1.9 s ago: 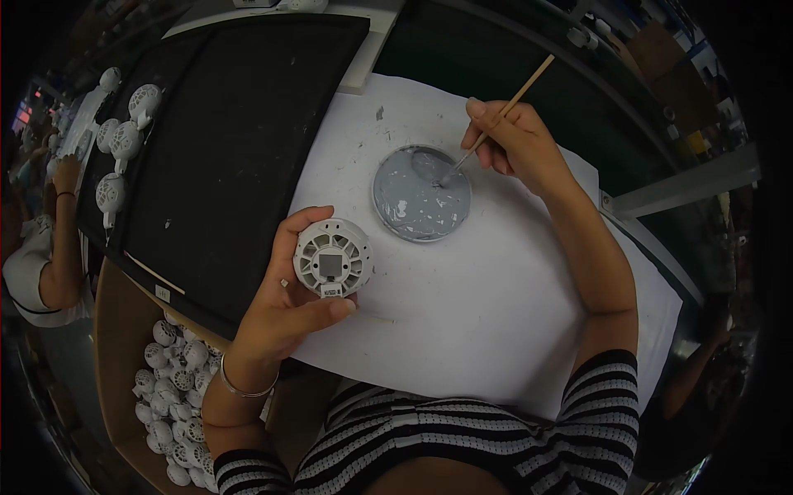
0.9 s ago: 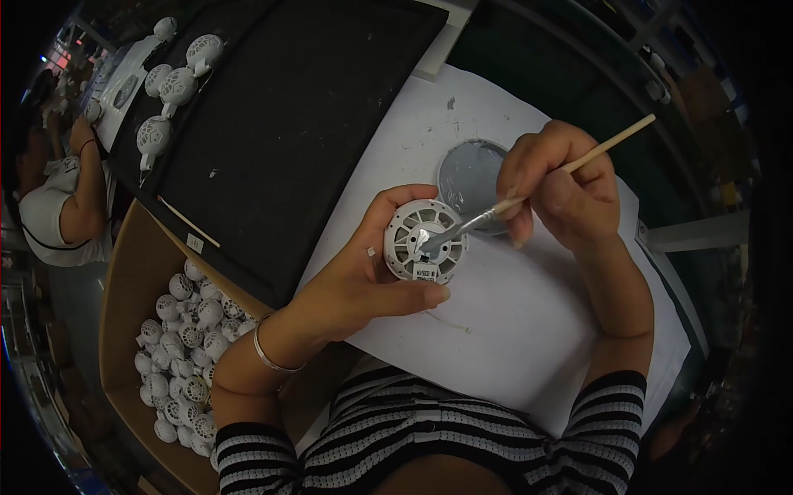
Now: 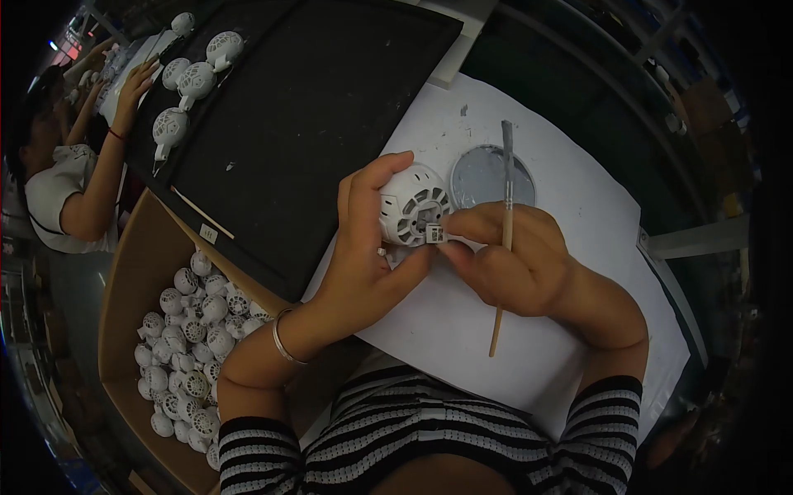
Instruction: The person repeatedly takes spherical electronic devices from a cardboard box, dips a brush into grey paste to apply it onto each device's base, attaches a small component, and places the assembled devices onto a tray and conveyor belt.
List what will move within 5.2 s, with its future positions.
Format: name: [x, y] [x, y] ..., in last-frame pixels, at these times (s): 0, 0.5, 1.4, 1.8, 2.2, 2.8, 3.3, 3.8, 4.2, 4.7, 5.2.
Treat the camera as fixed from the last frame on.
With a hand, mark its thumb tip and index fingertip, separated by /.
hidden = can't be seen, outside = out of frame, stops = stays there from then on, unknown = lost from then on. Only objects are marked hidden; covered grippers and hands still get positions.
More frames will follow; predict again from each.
wooden-handled brush: [507, 235] [505, 211] [537, 197] [522, 238] [547, 231] [576, 220] [555, 282] [567, 293] [574, 300] [582, 308] [569, 299]
white spherical device: [411, 205] [429, 235] [147, 160] [145, 147] [142, 134] [142, 134] [142, 134] hidden hidden hidden hidden
white spherical device: hidden hidden [200, 293] [210, 308] [152, 304] [216, 283] [500, 318] [689, 375] hidden hidden hidden
white spherical device: hidden hidden hidden hidden hidden hidden hidden hidden hidden [224, 338] [199, 320]
left hand: [424, 252]/[400, 162] [443, 258]/[443, 203] [146, 182]/[141, 161] [220, 316]/[211, 298] [142, 316]/[148, 287] [196, 288]/[219, 244] [416, 237]/[460, 194] [234, 322]/[222, 287] [200, 404]/[187, 383] [232, 358]/[227, 323] [163, 348]/[195, 270]
right hand: [448, 253]/[489, 263] [462, 240]/[492, 210] [472, 187]/[517, 193] [467, 227]/[508, 228] [491, 224]/[529, 224] [522, 215]/[561, 204] [492, 365]/[549, 296] [688, 375]/[704, 360] [681, 308]/[691, 297] [548, 268]/[560, 288] [523, 277]/[543, 303]

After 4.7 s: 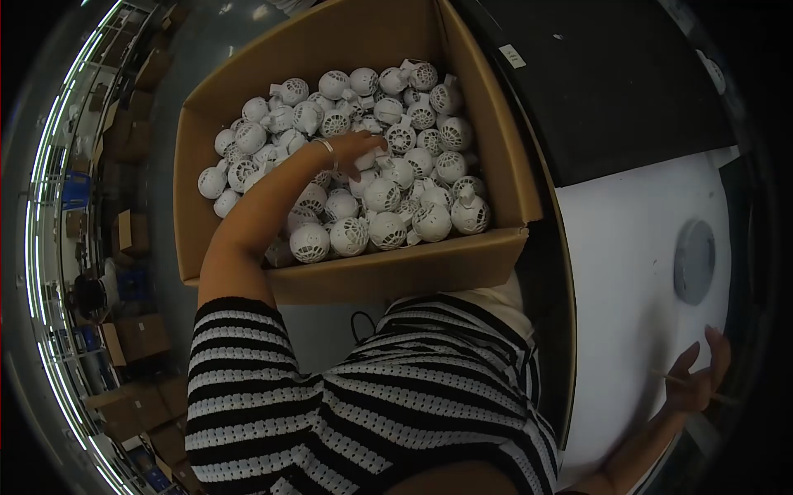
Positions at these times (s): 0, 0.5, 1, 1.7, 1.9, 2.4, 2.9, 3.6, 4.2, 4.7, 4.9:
wooden-handled brush: [696, 391] [695, 378] [698, 378] [702, 380] [702, 382] hidden [745, 331] hidden [745, 321] hidden hidden
white spherical device: [365, 156] [540, 103] [680, 216] [689, 199] [684, 184] [695, 199] [692, 223] [685, 229] [675, 235] [688, 245] [692, 245]
left hand: [355, 179]/[383, 146] [501, 70]/[547, 66] [689, 174]/[684, 178] [682, 264]/[691, 172] [680, 249]/[684, 147] [699, 199]/[691, 150] [704, 229]/[693, 197] [692, 252]/[692, 206] [668, 265]/[686, 215] [678, 296]/[688, 209] [690, 299]/[685, 208]
right hand: [699, 347]/[704, 364] [685, 338]/[689, 365] [683, 338]/[693, 367] [684, 345]/[693, 372] [683, 348]/[691, 375] unknown

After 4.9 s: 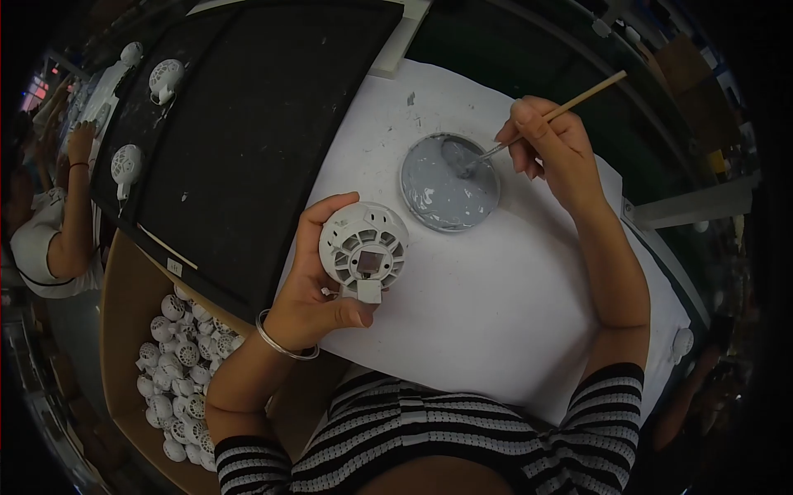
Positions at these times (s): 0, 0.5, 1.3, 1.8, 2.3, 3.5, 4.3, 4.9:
wooden-handled brush: [545, 119] [541, 104] [473, 201] [442, 219] [483, 191] [465, 207] [547, 192] [546, 127]
white spherical device: [364, 246] [377, 252] [365, 252] [343, 238] [246, 238] hidden [101, 168] [101, 168]
white spherical device: hidden hidden hidden hidden hidden hidden [178, 347] [321, 255]
left hand: [381, 323]/[349, 201] [379, 305]/[370, 204] [354, 290]/[375, 208] [394, 315]/[333, 190] [293, 252]/[239, 186] [256, 357]/[243, 337] [157, 366]/[167, 304] [286, 272]/[312, 204]
right hand: [520, 103]/[506, 147] [533, 79]/[515, 117] [474, 199]/[442, 220] [386, 277]/[407, 226] [408, 257]/[464, 176] [430, 218]/[436, 184] [507, 162]/[461, 148] [499, 125]/[496, 163]

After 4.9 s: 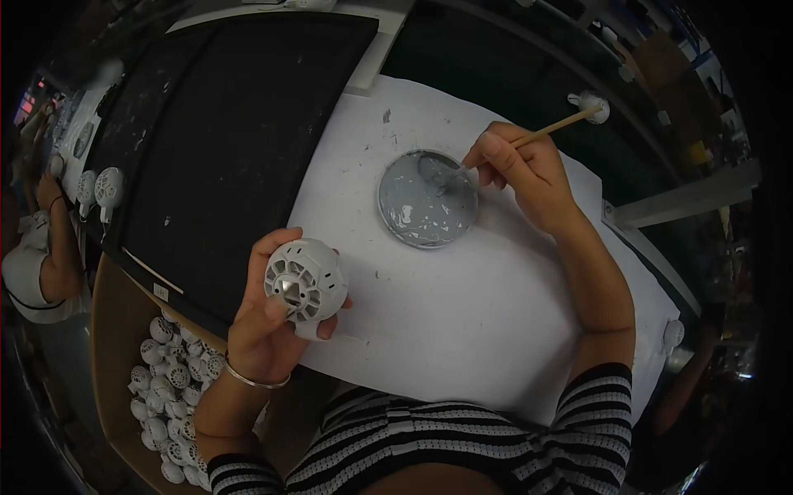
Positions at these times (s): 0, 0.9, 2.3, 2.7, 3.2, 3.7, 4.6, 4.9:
wooden-handled brush: [523, 141] [535, 88] [426, 274] [435, 276] [416, 257] [413, 242] [472, 5] outside
white spherical device: [305, 281] [352, 277] [309, 253] [324, 251] [344, 264] [353, 282] [113, 129] [115, 128]
white spherical device: [595, 109] [595, 109] [595, 109] [595, 109] [595, 109] [595, 109] [434, 9] [436, 9]
left hand: [271, 300]/[293, 229] [345, 299]/[345, 230] [351, 288]/[265, 224] [356, 293]/[296, 215] [363, 308]/[342, 216] [378, 310]/[355, 238] [121, 112]/[105, 84] [237, 204]/[207, 128]
right hand: [476, 142]/[473, 179] [545, 53]/[507, 96] [362, 298]/[402, 298] [379, 292]/[417, 293] [381, 299]/[411, 295] [382, 286]/[399, 249] [443, 25]/[471, 3] [428, 30]/outside

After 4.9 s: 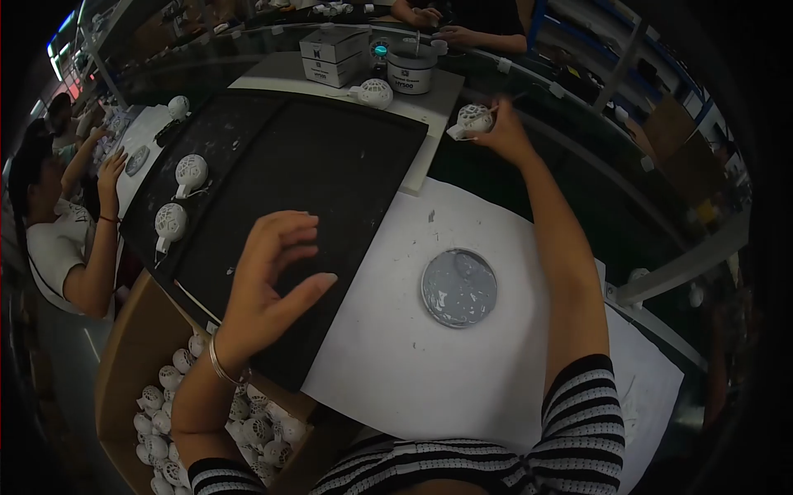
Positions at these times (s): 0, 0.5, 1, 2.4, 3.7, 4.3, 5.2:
wooden-handled brush: [498, 106] [581, 254] [528, 261] [471, 289] [460, 308] [608, 233] [528, 274]
white spherical device: [475, 120] [391, 313] [358, 326] [414, 347] [391, 335] [235, 193] [188, 190]
white spherical device: [639, 278] [639, 278] [639, 278] [639, 278] [639, 278] [639, 278] [453, 258]
left hand: [327, 278]/[308, 215] [384, 325]/[385, 266] [347, 340]/[344, 284] [408, 366]/[417, 309] [406, 356]/[392, 306] [246, 211]/[245, 177] [438, 280]/[441, 223]
right hand: [467, 138]/[486, 106] [569, 255]/[560, 246] [496, 261]/[489, 276] [462, 272]/[456, 310] [410, 340]/[439, 298] [600, 215]/[589, 214] [446, 331]/[512, 279]

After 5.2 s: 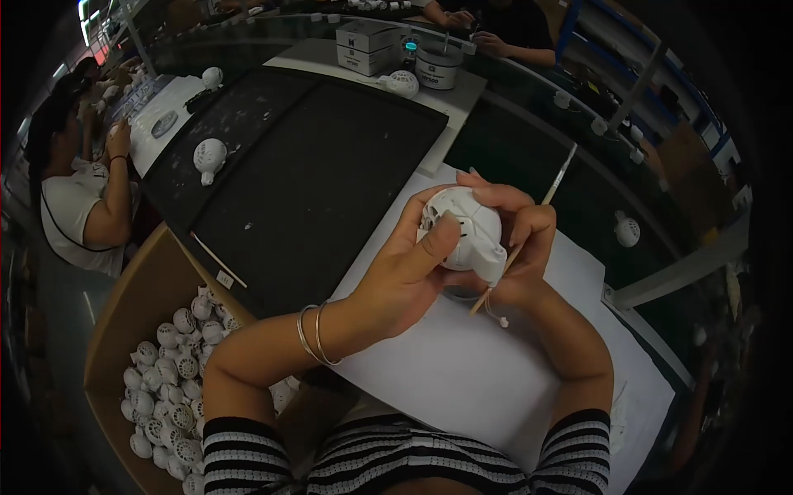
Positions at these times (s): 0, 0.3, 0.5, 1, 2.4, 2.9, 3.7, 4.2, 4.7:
wooden-handled brush: [527, 230] [574, 234] [551, 239] [539, 227] [502, 265] [493, 253] [477, 292] [474, 278] [500, 263]
white spherical device: [461, 229] [358, 241] [362, 265] [364, 282] [423, 300] [422, 297] [399, 269] [422, 304] [167, 183]
left hand: [448, 219]/[453, 186] [365, 249]/[342, 193] [337, 265]/[339, 223] [368, 297]/[364, 245] [432, 319]/[428, 266] [430, 318]/[425, 263] [426, 313]/[387, 229] [433, 321]/[427, 272] [181, 177]/[176, 159]
right hand: [450, 278]/[512, 234] [570, 222]/[542, 218] [532, 227]/[516, 245] [530, 213]/[517, 243] [496, 274]/[477, 275] [486, 250]/[475, 265] [427, 307]/[457, 306] [443, 308]/[450, 289] [448, 272]/[488, 252]

